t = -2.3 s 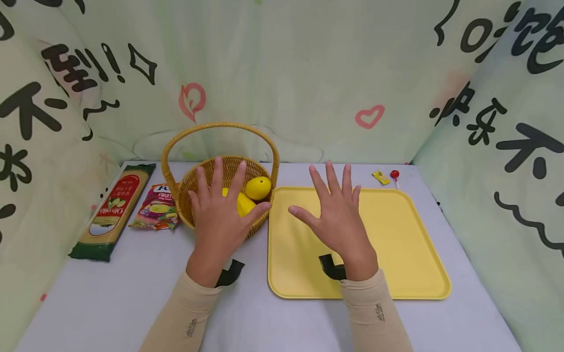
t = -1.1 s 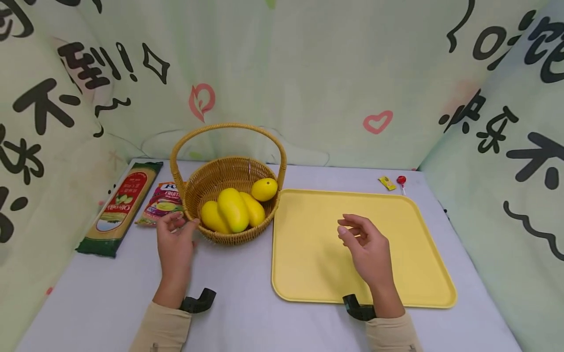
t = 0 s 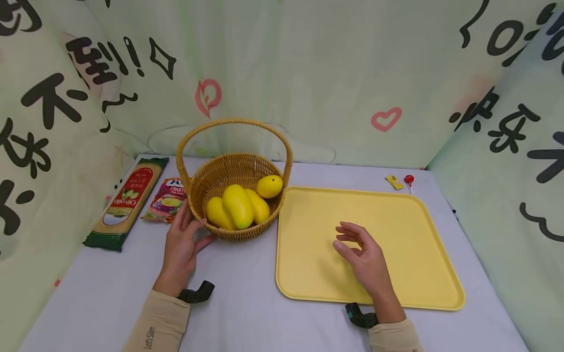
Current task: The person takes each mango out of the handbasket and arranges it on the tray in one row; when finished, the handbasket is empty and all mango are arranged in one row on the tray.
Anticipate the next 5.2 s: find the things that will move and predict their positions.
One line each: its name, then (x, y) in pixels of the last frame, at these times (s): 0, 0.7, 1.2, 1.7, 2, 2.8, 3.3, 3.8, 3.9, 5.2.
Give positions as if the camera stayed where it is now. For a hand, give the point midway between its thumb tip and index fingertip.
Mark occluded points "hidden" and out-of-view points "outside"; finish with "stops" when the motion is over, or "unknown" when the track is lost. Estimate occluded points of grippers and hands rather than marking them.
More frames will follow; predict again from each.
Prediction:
yellow mango: (238, 206) (238, 206) (238, 206) (238, 206) (238, 206) (235, 205) (236, 204) (240, 202) (242, 202) (284, 199)
right hand: (344, 231) (334, 229) (299, 205) (259, 206) (247, 205) (239, 209) (239, 206) (244, 202) (246, 203) (290, 201)

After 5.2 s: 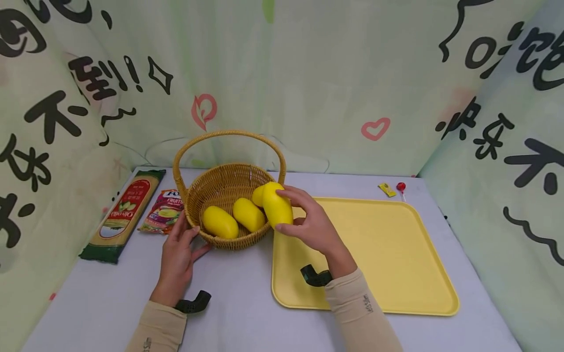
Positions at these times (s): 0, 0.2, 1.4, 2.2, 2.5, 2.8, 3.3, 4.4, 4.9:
yellow mango: (277, 205) (282, 203) (301, 202) (296, 213) (294, 216) (293, 219) (292, 221) stops
right hand: (284, 208) (289, 206) (308, 201) (299, 214) (297, 217) (296, 219) (295, 220) (298, 218) (306, 212)

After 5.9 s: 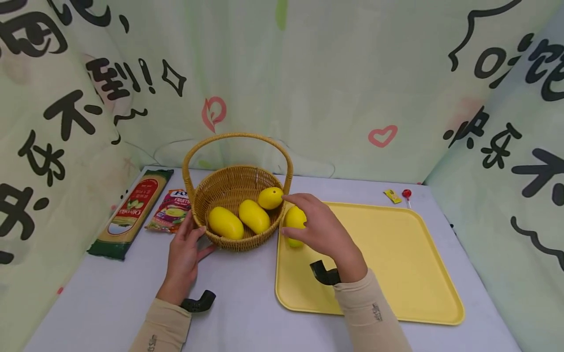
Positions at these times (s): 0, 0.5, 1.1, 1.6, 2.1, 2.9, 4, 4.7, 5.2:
yellow mango: (226, 223) (226, 223) (226, 223) (223, 224) (222, 223) (221, 224) (226, 217) (243, 215) (258, 218)
right hand: (290, 213) (271, 208) (233, 215) (226, 221) (226, 224) (224, 225) (227, 217) (246, 215) (262, 219)

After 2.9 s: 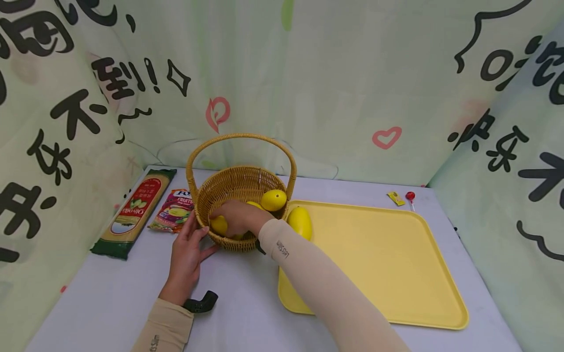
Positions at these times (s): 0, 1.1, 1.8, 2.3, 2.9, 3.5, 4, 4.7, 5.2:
yellow mango: (224, 224) (229, 218) (246, 216) (261, 219) (286, 218) (305, 221) (319, 219) (334, 216) (335, 215)
right hand: (227, 225) (230, 218) (249, 215) (265, 220) (290, 222) (307, 223) (323, 222) (338, 213) (339, 210)

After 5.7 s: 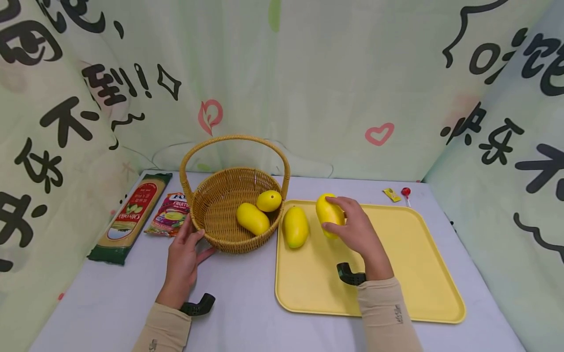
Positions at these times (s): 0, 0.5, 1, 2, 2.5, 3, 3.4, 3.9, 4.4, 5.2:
yellow mango: (330, 215) (327, 218) (325, 222) (322, 227) stops
right hand: (332, 211) (328, 215) (326, 218) (324, 223) (324, 222) (324, 222) (326, 219) (322, 214) (299, 221) (261, 218)

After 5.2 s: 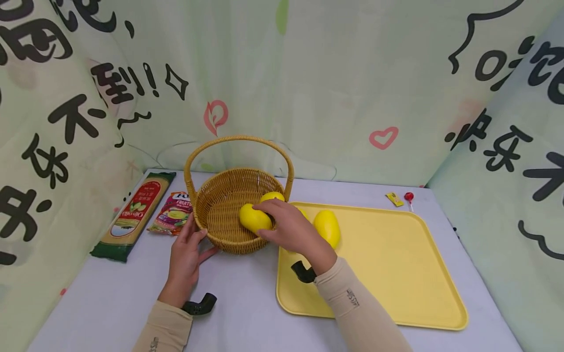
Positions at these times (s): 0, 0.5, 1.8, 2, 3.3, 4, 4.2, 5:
yellow mango: (256, 219) (253, 218) (247, 219) stops
right hand: (264, 219) (254, 215) (249, 220) (249, 220) (243, 223) (241, 221) (241, 220) (250, 218)

